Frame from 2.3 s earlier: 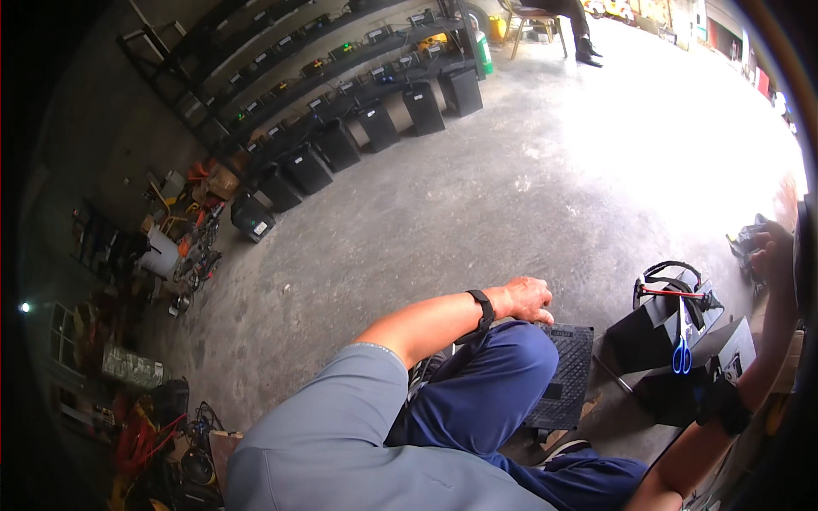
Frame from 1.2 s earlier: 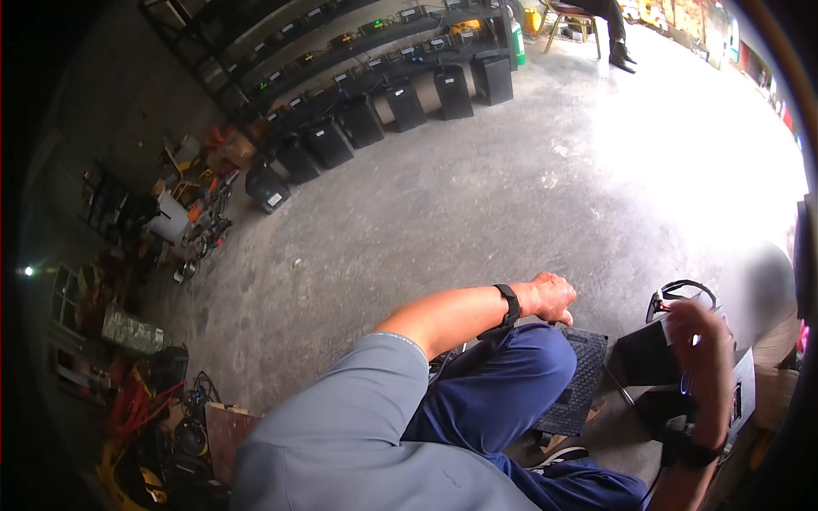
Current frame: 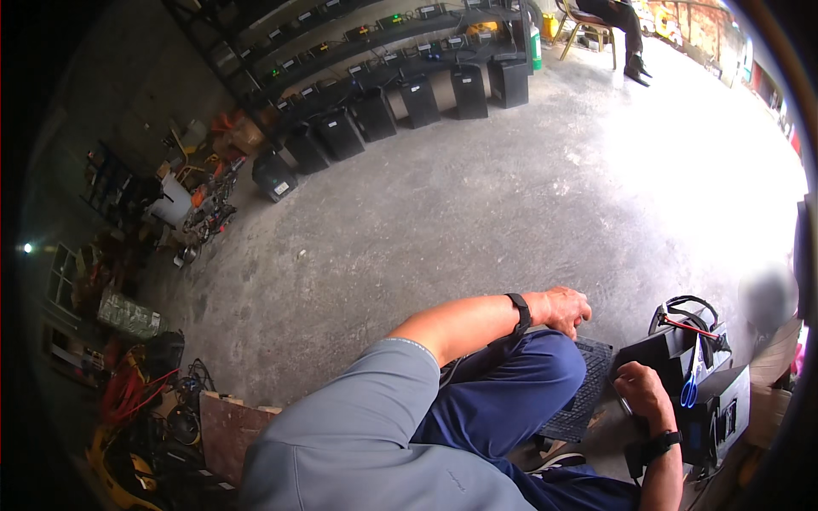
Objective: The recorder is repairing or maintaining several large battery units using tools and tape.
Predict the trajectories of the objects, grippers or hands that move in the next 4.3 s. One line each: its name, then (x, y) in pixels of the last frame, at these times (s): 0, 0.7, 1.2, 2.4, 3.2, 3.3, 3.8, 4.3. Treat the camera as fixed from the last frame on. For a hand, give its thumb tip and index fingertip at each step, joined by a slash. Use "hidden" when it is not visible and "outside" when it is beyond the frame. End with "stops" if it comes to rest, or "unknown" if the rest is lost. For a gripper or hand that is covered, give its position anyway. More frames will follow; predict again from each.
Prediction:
left hand: (574, 332)/(579, 324) (568, 330)/(569, 319) (564, 330)/(565, 315) (566, 330)/(567, 312) (549, 329)/(558, 319) (551, 327)/(560, 318) (553, 322)/(559, 314) (554, 331)/(563, 319)
right hand: (619, 385)/(622, 374) (618, 385)/(620, 375) (608, 379)/(611, 370) stops

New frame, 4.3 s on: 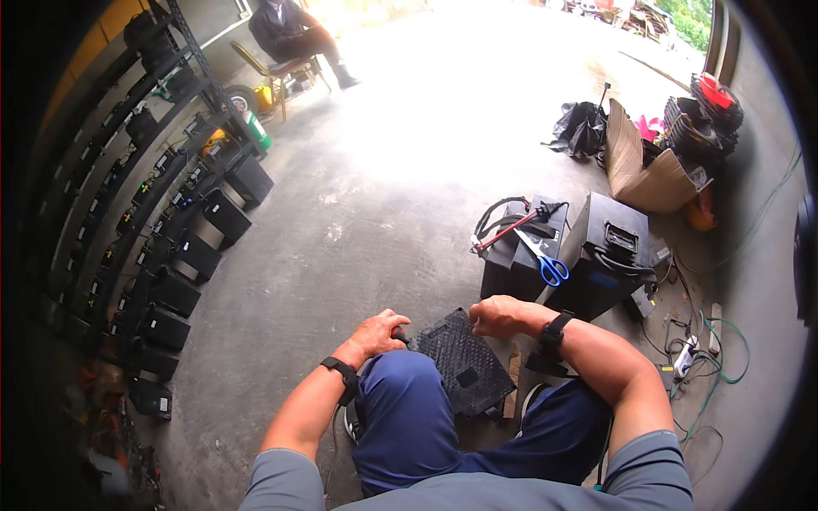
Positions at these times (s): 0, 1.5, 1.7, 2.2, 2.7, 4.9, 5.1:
left hand: (405, 343)/(405, 328) (348, 294)/(335, 269) (383, 305)/(359, 302) (409, 331)/(387, 331) (398, 340)/(388, 324) (394, 339)/(391, 323) (393, 339)/(395, 321)
right hand: (476, 332)/(474, 324) (459, 322)/(457, 312) (458, 320)/(454, 309) (500, 340)/(500, 331) (493, 355)/(490, 349) stops

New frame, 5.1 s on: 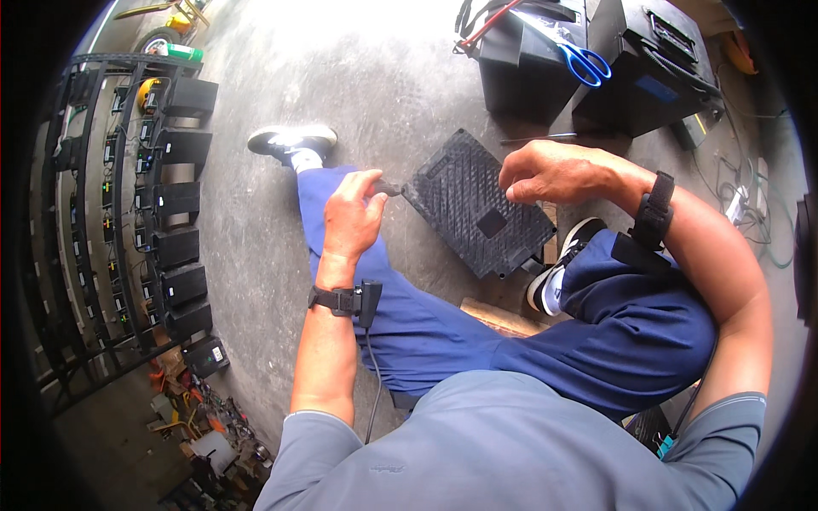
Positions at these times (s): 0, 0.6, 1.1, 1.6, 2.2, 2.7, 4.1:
right hand: (512, 194)/(509, 189) (514, 195)/(509, 190) (516, 195)/(510, 189) (517, 193)/(513, 187) (519, 193)/(516, 186) (509, 184)/(504, 176) (663, 34)/(658, 33)

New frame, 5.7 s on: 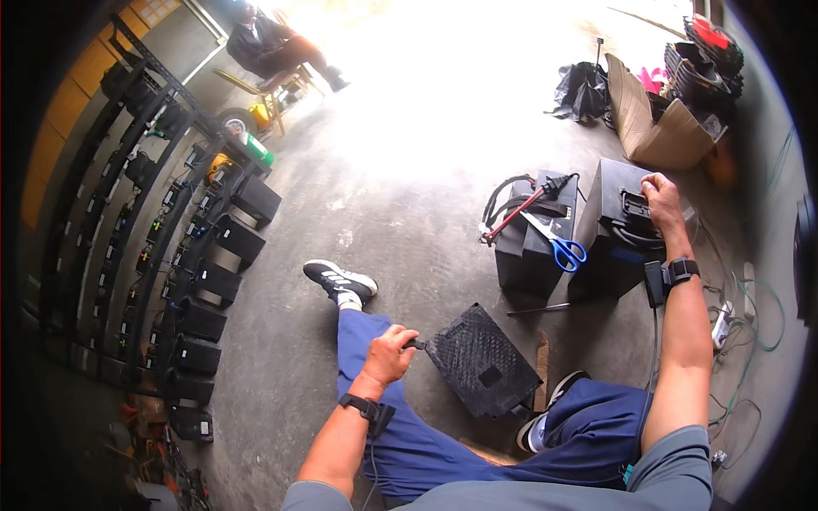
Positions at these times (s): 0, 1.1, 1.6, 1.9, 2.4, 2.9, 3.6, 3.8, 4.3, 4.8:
dark gray screwdriver with red end cap: (418, 344) (388, 335) (391, 343) (390, 342) (393, 344) (391, 340) (452, 363) (485, 374) (504, 374) (506, 372)
small silver screw: hidden (463, 330) (458, 339) (458, 339) (459, 345) (459, 338) (510, 370) (532, 384) (544, 381) (543, 381)
left hand: (414, 349)/(415, 335) (354, 332)/(358, 323) (356, 343)/(362, 333) (356, 343)/(360, 332) (362, 348)/(363, 328) (355, 346)/(357, 325) (426, 365)/(423, 342) (467, 376)/(464, 352) (494, 380)/(491, 355) (497, 381)/(494, 354)
right hand: (645, 181)/(642, 183) (476, 327)/(472, 326) (465, 342)/(457, 339) (464, 343)/(457, 340) (465, 346)/(458, 344) (461, 340)/(457, 343) (484, 240)/(480, 246) (517, 220)/(504, 233) (508, 215)/(498, 227) (503, 216)/(493, 227)

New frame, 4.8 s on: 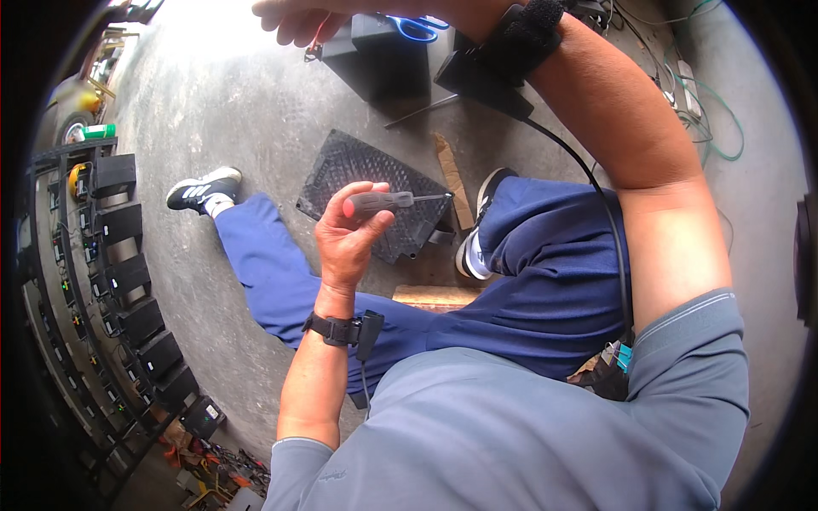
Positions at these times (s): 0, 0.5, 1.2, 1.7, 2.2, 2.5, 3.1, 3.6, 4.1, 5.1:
dark gray screwdriver with red end cap: (394, 201) (422, 201) (455, 207) (464, 202) hidden hidden hidden (452, 209) (450, 200) (448, 203)
left hand: (387, 215)/(369, 183) (429, 217)/(423, 181) (450, 220)/(465, 196) (474, 215)/(459, 194) (469, 227)/(469, 197) (474, 225)/(477, 193) (463, 222)/(475, 197) (445, 222)/(459, 192) (456, 219)/(459, 197) (447, 216)/(457, 182)
right hand: (259, 4)/(278, 29) outside/(267, 26) outside outside (402, 90)/(402, 98) (414, 141)/(417, 144) (409, 143)/(411, 147) (400, 140)/(404, 144) (400, 136)/(401, 138) (398, 133)/(402, 138)

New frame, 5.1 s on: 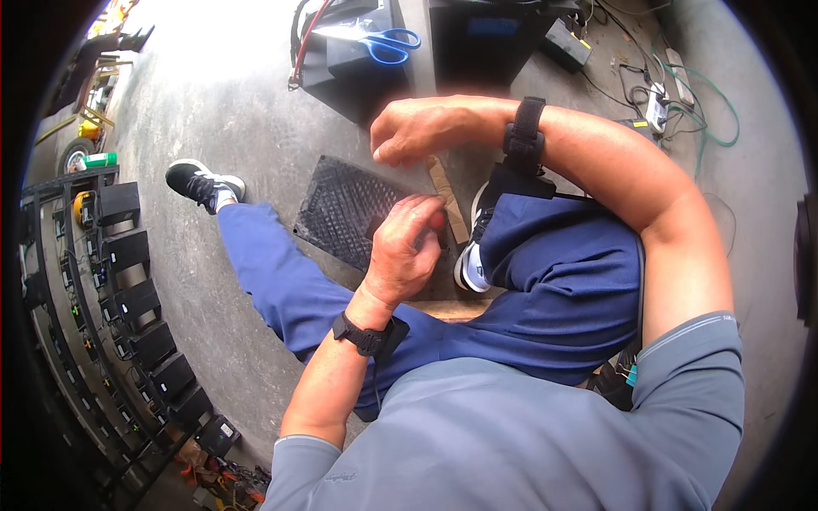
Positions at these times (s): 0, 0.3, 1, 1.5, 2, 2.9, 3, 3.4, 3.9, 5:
left hand: (435, 234)/(442, 201) (438, 239)/(445, 208) (442, 233)/(443, 203) (443, 237)/(447, 209) (449, 242)/(449, 215) (450, 234)/(442, 204) (456, 233)/(446, 204) (458, 228)/(452, 210) (465, 230)/(455, 210) (466, 225)/(456, 207)

